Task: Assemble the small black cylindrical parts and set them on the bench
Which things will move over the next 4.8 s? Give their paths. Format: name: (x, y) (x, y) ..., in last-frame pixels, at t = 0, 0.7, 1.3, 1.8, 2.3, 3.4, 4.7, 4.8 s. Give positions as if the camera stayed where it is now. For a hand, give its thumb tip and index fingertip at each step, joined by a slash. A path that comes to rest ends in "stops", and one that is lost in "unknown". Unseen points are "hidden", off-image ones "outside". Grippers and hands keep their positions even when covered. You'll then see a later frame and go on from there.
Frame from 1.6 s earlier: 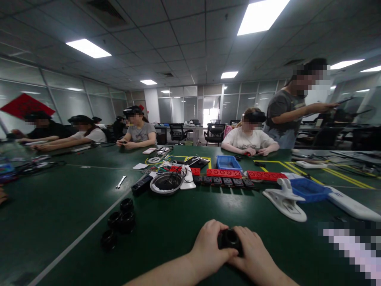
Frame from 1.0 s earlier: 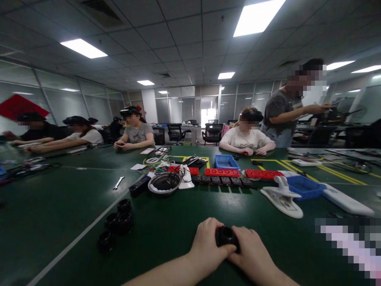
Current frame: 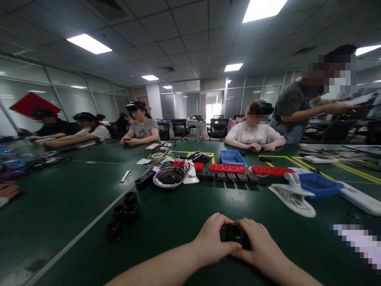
left hand: (238, 249)/(233, 227) (242, 254)/(231, 228) (240, 258)/(234, 230) (241, 253)/(232, 229) (243, 260)/(234, 232) (241, 252)/(230, 227) (240, 254)/(234, 228) (240, 256)/(235, 229)
right hand: (233, 251)/(234, 234) (234, 250)/(234, 236) (241, 256)/(237, 243) (234, 256)/(232, 237) (239, 256)/(235, 241) (236, 249)/(238, 242) (238, 255)/(229, 234) (242, 254)/(232, 239)

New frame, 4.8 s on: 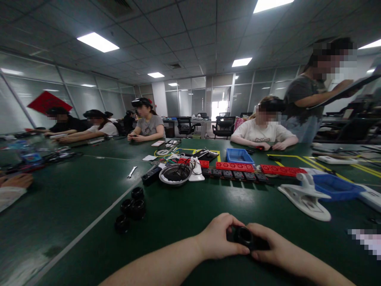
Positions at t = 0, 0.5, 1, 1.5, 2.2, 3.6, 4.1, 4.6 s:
left hand: (249, 257)/(244, 229) (252, 259)/(242, 229) (251, 260)/(244, 231) (251, 257)/(241, 228) (252, 261)/(244, 231) (247, 243)/(242, 227) (247, 252)/(249, 233) (245, 242)/(243, 227)
right hand: (252, 255)/(241, 239) (248, 256)/(250, 245) (252, 265)/(240, 236) (244, 252)/(245, 243) (252, 260)/(247, 245) (241, 248)/(249, 235) (258, 262)/(250, 247) (244, 257)/(247, 234)

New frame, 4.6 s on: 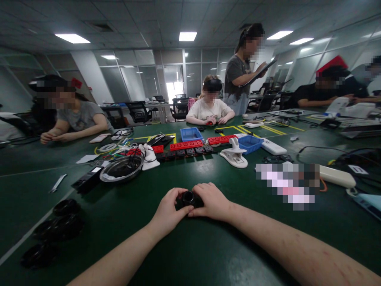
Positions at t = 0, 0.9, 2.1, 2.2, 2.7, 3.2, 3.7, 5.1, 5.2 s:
black cylindrical part: (188, 199) (188, 200) (190, 203) (191, 203) (190, 201) (191, 201) (188, 201) (189, 212) (189, 212)
left hand: (190, 205)/(189, 194) (190, 207)/(189, 193) (191, 210)/(191, 197) (191, 211)/(192, 197) (191, 212)/(189, 197) (192, 213)/(189, 197) (190, 211)/(188, 196) (193, 222)/(189, 208) (193, 222)/(188, 207)
right hand: (189, 218)/(193, 198) (188, 217)/(194, 199) (197, 220)/(192, 205) (198, 217)/(194, 205) (189, 219)/(192, 200) (194, 218)/(192, 204) (193, 218)/(183, 198) (190, 221)/(196, 211) (191, 220)/(194, 211)

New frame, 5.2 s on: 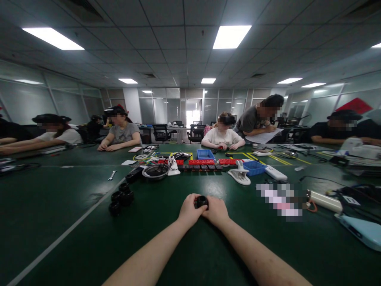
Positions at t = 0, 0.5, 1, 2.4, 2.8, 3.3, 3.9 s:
right hand: (203, 208)/(205, 204) (205, 218)/(204, 209) (202, 217)/(202, 203) (201, 214)/(207, 209) (203, 217)/(203, 203) (206, 215)/(203, 210) (201, 213)/(206, 208)

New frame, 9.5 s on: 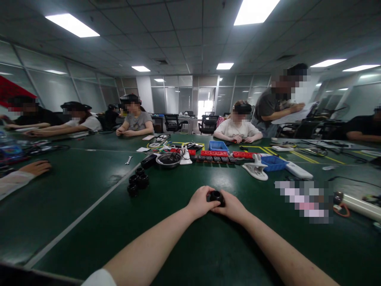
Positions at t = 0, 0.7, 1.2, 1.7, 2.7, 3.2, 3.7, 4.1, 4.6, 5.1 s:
left hand: (219, 204)/(216, 193) (218, 202)/(213, 192) (217, 203)/(217, 190) (218, 204)/(214, 192) (218, 203)/(215, 192) (208, 177)/(209, 172) (214, 190)/(213, 179) (217, 200)/(217, 189) (215, 199)/(213, 188) (214, 200)/(216, 189)
right hand: (214, 209)/(216, 197) (214, 203)/(218, 199) (218, 207)/(215, 200) (219, 210)/(219, 204) (227, 186)/(227, 192) (225, 185)/(234, 197) (224, 181)/(218, 180) (221, 202)/(217, 196) (213, 202)/(218, 199) (219, 204)/(215, 196)

